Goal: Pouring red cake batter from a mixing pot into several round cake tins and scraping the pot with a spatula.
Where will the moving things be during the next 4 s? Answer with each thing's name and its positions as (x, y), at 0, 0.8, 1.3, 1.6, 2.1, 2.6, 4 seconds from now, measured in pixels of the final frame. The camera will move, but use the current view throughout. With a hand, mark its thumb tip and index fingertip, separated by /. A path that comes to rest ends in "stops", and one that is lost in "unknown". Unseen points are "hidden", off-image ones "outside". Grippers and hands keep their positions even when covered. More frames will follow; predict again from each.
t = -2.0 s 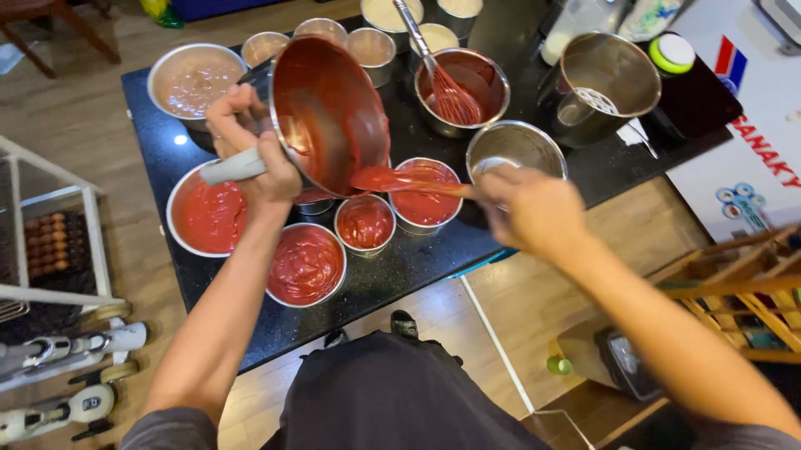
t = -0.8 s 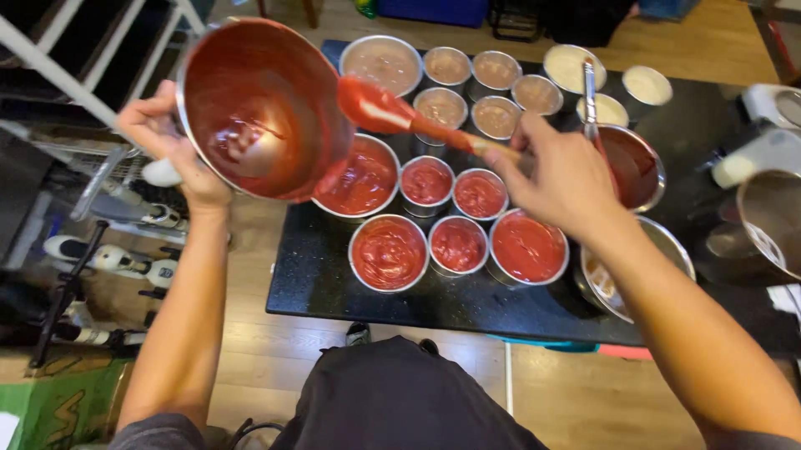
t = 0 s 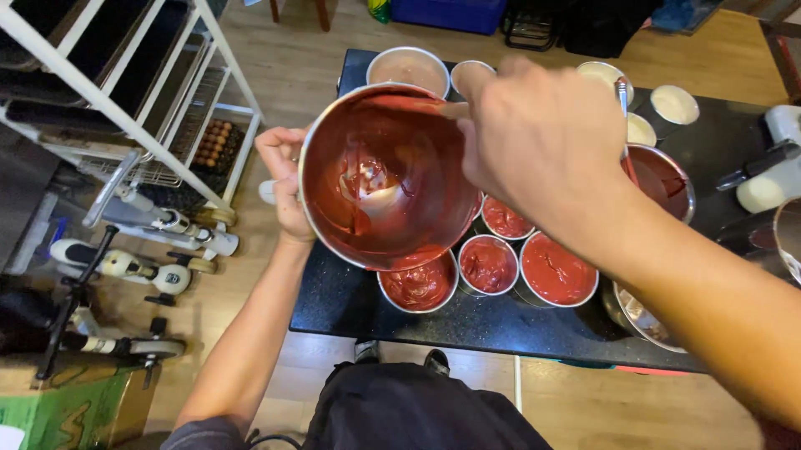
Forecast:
steel mixing pot with grey handle: (389, 176) (459, 153) (465, 168) (460, 177) (518, 179) (565, 171) (695, 195)
spatula with wooden handle: (425, 106) (481, 110) (514, 112) (517, 145) (515, 205) (539, 224) (631, 263)
left hand: (300, 176)/(292, 138) (394, 152)/(392, 104) (394, 157)/(395, 109) (409, 168)/(408, 122) (473, 202)/(476, 159) (515, 222)/(523, 180) (626, 251)/(647, 223)
right hand: (465, 126)/(484, 106) (538, 140)/(581, 122) (532, 140)/(550, 112) (535, 168)/(536, 159) (530, 214)/(549, 216) (551, 237)/(578, 247) (621, 257)/(637, 278)

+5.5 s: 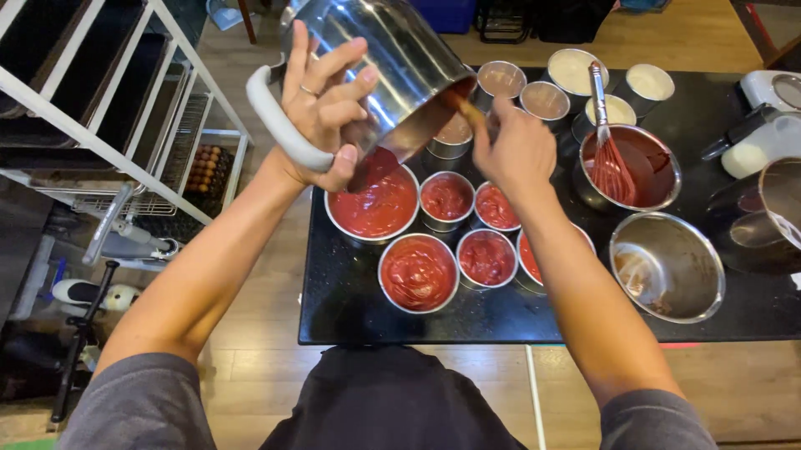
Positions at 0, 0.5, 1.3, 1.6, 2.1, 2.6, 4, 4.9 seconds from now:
steel mixing pot with grey handle: (382, 72) (353, 65) (320, 84) (291, 90) (391, 96) (476, 73) (605, 86) (514, 123)
spatula with wooden handle: (466, 108) (439, 144) (411, 202) (404, 203) (470, 139) (497, 193) (573, 202) (588, 150)
left hand: (355, 142)/(353, 110) (328, 131)/(335, 104) (307, 107)/(302, 58) (268, 108)/(253, 58) (350, 117)/(351, 78) (445, 115)/(450, 95) (567, 124)/(565, 104) (457, 121)/(448, 93)
right hand: (472, 120)/(494, 121) (463, 171)/(493, 174) (443, 222)/(462, 222) (432, 223)/(449, 226) (492, 167)/(515, 177) (532, 218)/(561, 230) (611, 223)/(637, 233) (622, 191)/(650, 199)

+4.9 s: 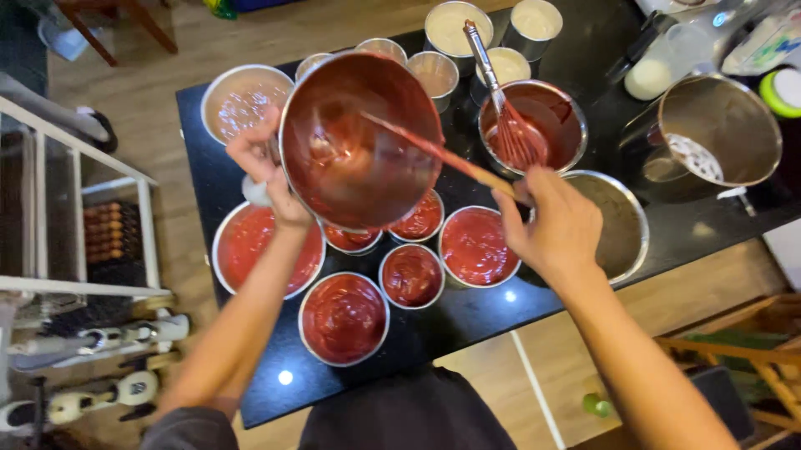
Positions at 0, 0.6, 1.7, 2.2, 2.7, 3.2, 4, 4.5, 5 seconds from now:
steel mixing pot with grey handle: (359, 140) (288, 162) (256, 270) (316, 291) (348, 314) (338, 280) (288, 277) (322, 269) (310, 284)
spatula with wooden handle: (444, 155) (294, 239) (435, 317) (412, 348) (445, 240) (434, 294) (449, 313) (396, 306) (417, 259)
left hand: (286, 166)/(266, 131) (214, 217)/(188, 186) (196, 316)/(161, 286) (268, 316)/(232, 280) (321, 305)/(305, 261) (316, 288)/(297, 245) (259, 284)/(224, 246) (271, 268)/(248, 230) (275, 275)/(259, 236)
right hand: (495, 193)/(524, 196) (337, 263)/(359, 281) (464, 353)/(486, 362) (472, 389)/(493, 397) (511, 274)/(526, 281) (513, 345)/(537, 353) (488, 347)/(519, 357) (435, 346)/(461, 350) (495, 303)/(529, 306)

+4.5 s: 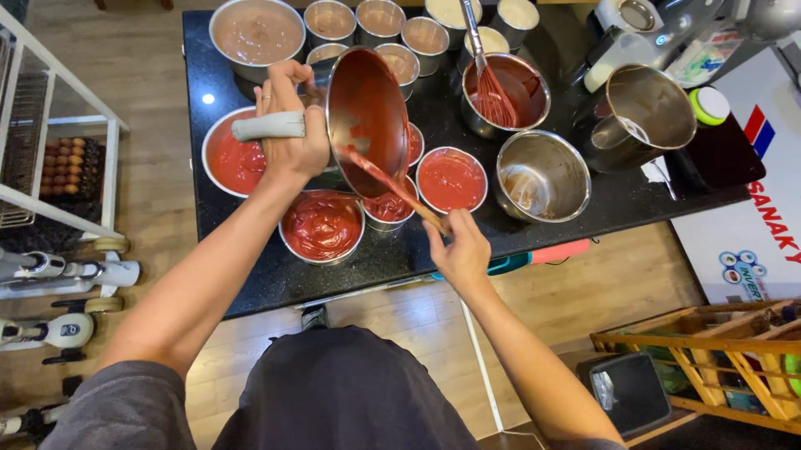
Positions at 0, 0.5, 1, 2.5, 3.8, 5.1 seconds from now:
steel mixing pot with grey handle: (353, 122) (343, 129) (340, 115) (317, 163) (564, 217) (587, 191)
spatula with wooden handle: (398, 190) (429, 121) (417, 193) (364, 184) (652, 202) (718, 164)
empty steel bowl: (543, 176) (543, 176) (543, 176) (543, 176) (722, 246) (618, 159)
left hand: (315, 110)/(305, 74) (318, 115)/(315, 74) (321, 109)/(313, 68) (244, 147)/(243, 128) (552, 179)/(547, 165) (455, 212)/(455, 216)
right hand: (427, 224)/(448, 229) (483, 160)/(508, 155) (470, 218)/(493, 230) (421, 186)/(420, 178) (775, 283)/(765, 281) (569, 218)/(567, 216)

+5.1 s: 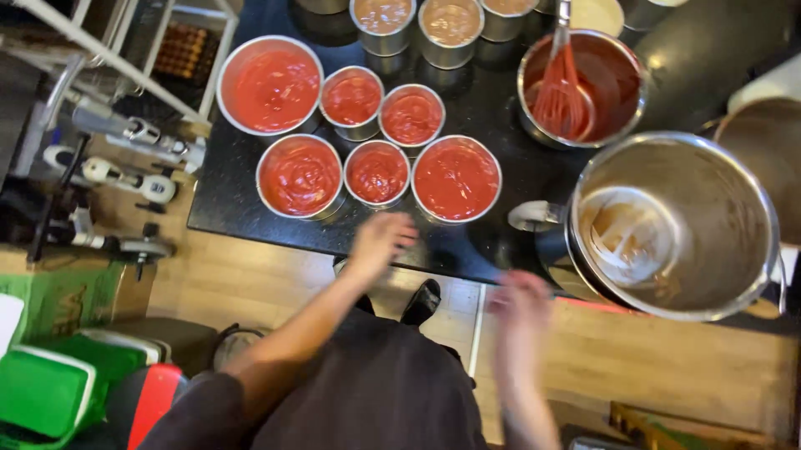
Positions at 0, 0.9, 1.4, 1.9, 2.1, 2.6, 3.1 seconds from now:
medium round tin of red batter: (299, 176) (299, 176) (299, 176) (258, 175) (253, 185) (254, 182) (248, 180)
small round tin of red batter: (377, 172) (355, 183) (347, 175) (305, 167) stops
left hand: (400, 218)/(408, 222) (225, 190)/(225, 206) (226, 194)/(224, 206) (184, 158)/(189, 173) (189, 170)/(195, 183) (187, 170)/(201, 186) (177, 180)/(197, 192)
right hand: (510, 282)/(515, 277) (364, 205)/(362, 218) (362, 200)/(361, 210) (271, 181)/(274, 197) (271, 188)/(273, 203) (274, 192)/(276, 206) (282, 190)/(285, 205)

